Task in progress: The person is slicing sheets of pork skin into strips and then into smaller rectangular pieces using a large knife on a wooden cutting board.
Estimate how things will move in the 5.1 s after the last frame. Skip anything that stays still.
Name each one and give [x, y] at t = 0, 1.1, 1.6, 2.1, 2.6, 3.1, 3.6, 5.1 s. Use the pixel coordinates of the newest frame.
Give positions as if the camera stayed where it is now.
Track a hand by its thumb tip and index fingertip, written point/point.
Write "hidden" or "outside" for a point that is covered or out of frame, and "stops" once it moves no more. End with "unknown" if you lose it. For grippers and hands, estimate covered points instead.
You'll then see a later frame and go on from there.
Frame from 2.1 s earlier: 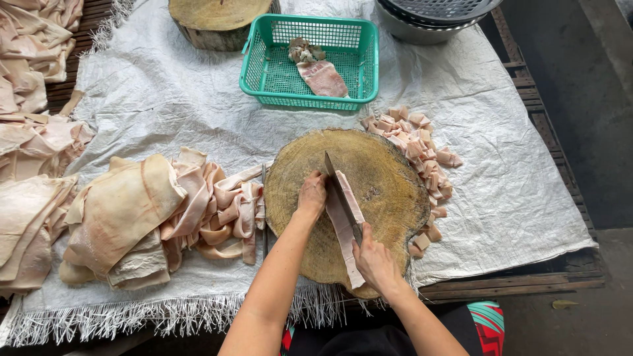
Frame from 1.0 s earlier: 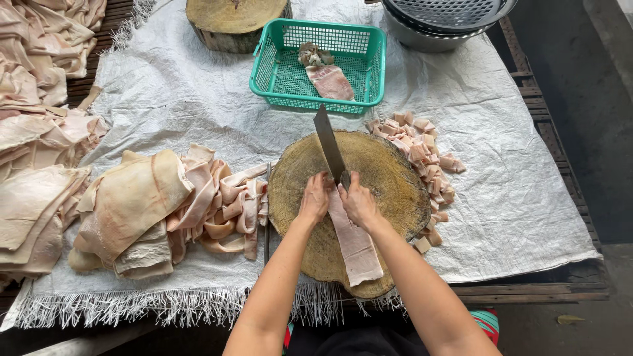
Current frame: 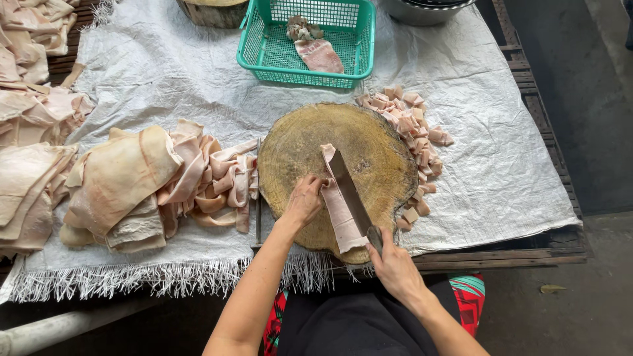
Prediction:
large knife: [353, 201] [338, 180] [324, 164] [347, 166] [366, 238] [359, 229] [333, 189] [417, 223]
pink pork skin strip: [341, 200] [341, 199] [338, 191] [340, 195] [339, 187] [341, 189] [339, 188] [347, 173]
pink pork skin strip: hidden hidden hidden [332, 215] [341, 225] [341, 228] [337, 227] [295, 188]
left hand: [315, 191]/[326, 182] [321, 181]/[326, 175] [321, 187]/[326, 180] [313, 197]/[314, 186] [327, 222]/[324, 202] [326, 206]/[327, 200] [322, 215]/[326, 202] [324, 180]/[323, 166]
right hand: [370, 245]/[378, 229] [350, 222]/[363, 204] [339, 203]/[349, 188] [368, 209]/[375, 193] [387, 285]/[397, 260] [378, 275]/[388, 253] [350, 232]/[362, 212] [428, 267]/[440, 252]

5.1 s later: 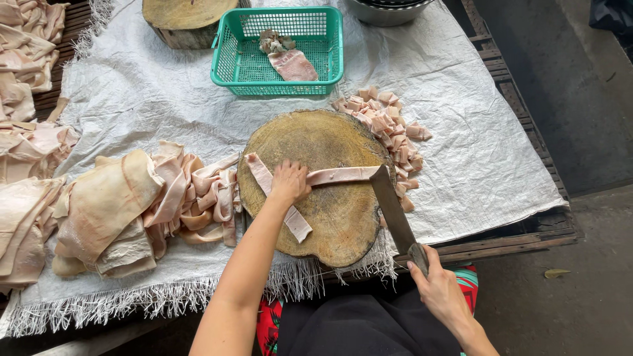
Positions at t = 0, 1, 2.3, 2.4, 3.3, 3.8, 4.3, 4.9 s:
large knife: [397, 220] [358, 216] [345, 194] [342, 205] [325, 171] [353, 200] stops
pink pork skin strip: [326, 177] [304, 210] [295, 215] [295, 215] [294, 215] [308, 206] [318, 198] [320, 202]
left hand: [305, 186]/[303, 172] [333, 192]/[337, 184] [329, 205]/[326, 191] [326, 201]/[327, 188] [330, 203]/[327, 188] [314, 200]/[309, 196] [329, 188]/[327, 183] [322, 195]/[333, 181]
right hand: [411, 263]/[422, 246] [375, 262]/[385, 240] [361, 236]/[370, 216] [362, 250]/[371, 228] [343, 213]/[354, 195] [369, 241]/[378, 217] [373, 251]/[382, 224] [370, 246]/[381, 225]

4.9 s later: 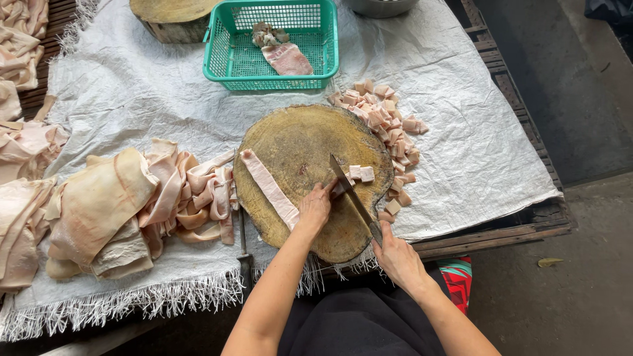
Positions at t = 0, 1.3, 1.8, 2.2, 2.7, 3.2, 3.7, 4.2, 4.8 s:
large knife: [355, 199] [356, 198] [342, 197] [351, 177] [338, 203] [352, 186] [344, 201] [357, 213] [345, 204]
pink pork skin strip: [322, 198] [335, 203] [334, 205] [335, 202] [332, 206] [338, 204] [331, 209] [330, 208] [335, 210]
left hand: [324, 190]/[335, 177] [330, 199]/[325, 201] [329, 202]/[325, 202] [331, 203]/[329, 196] [324, 214]/[322, 202] [331, 206]/[321, 201] [318, 214]/[314, 210] [316, 213]/[318, 207] [329, 211]/[326, 210]
right hand: [374, 241]/[385, 220] [373, 240]/[383, 218] [365, 238]/[372, 215] [372, 226]/[380, 207] [365, 246]/[370, 223] [372, 232]/[381, 212] [365, 243]/[373, 225] [380, 257]/[388, 239] [364, 248]/[374, 229]

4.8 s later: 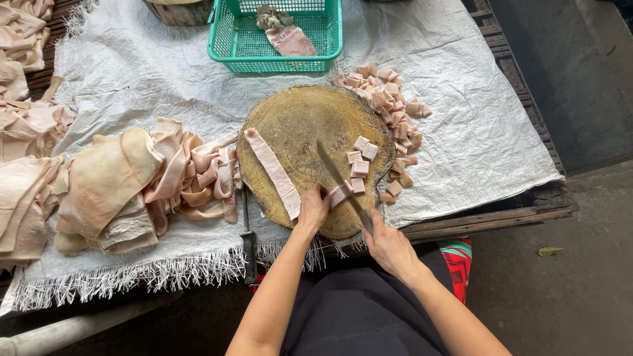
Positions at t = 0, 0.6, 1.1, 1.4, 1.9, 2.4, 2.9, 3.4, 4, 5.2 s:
large knife: [344, 187] [338, 172] [344, 191] [377, 159] [380, 143] [350, 187] [383, 176] [377, 174] [338, 175] [345, 171]
pink pork skin strip: [335, 196] [333, 196] [323, 203] [342, 197] hidden hidden hidden hidden hidden hidden
pink pork skin strip: [274, 172] [274, 172] [274, 172] [274, 172] [274, 172] [272, 176] [306, 152] [319, 188] [319, 189] [332, 188]
bunch of small pork skin squares: [360, 163] [360, 163] [360, 163] [358, 167] [361, 142] [352, 135] stops
left hand: [329, 197]/[326, 196] [324, 195]/[321, 192] [321, 198]/[314, 191] [355, 205]/[326, 174] [358, 144]/[340, 118] [288, 190]/[269, 189] [307, 142]/[313, 129] [302, 194]/[298, 192] [306, 196]/[298, 198] [318, 191]/[313, 192]
right hand: [363, 230]/[373, 212] [361, 226]/[370, 206] [366, 232]/[371, 217] [387, 205]/[396, 193] [387, 186]/[399, 172] [373, 222]/[380, 199] [392, 219]/[403, 205] [388, 216]/[399, 201] [357, 215]/[367, 194] [361, 217]/[371, 200]

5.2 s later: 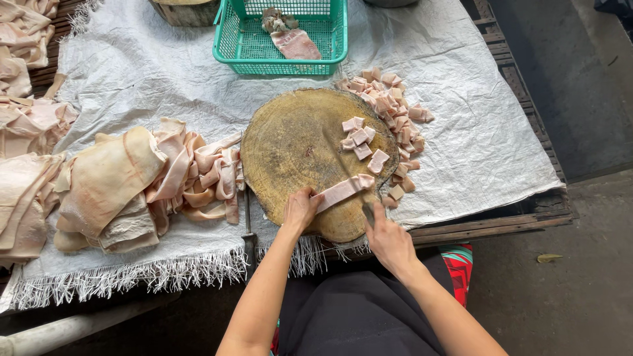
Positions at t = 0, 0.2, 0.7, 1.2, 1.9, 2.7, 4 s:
large knife: [349, 176] [351, 186] [358, 160] [346, 172] [345, 160] [340, 156] [349, 184]
pink pork skin strip: [336, 193] [329, 197] [336, 183] [335, 184] [317, 190] [315, 181] [318, 187]
left hand: [321, 196]/[316, 197] [314, 199]/[310, 199] [323, 185]/[319, 185] [326, 186]/[318, 187] [299, 195]/[296, 195] [295, 187]/[291, 182] [300, 192]/[302, 186]
right hand: [365, 223]/[375, 206] [368, 224]/[379, 205] [374, 199]/[383, 185] [365, 212]/[376, 194] [362, 199]/[370, 187] [361, 196]/[371, 176] [370, 227]/[377, 211]

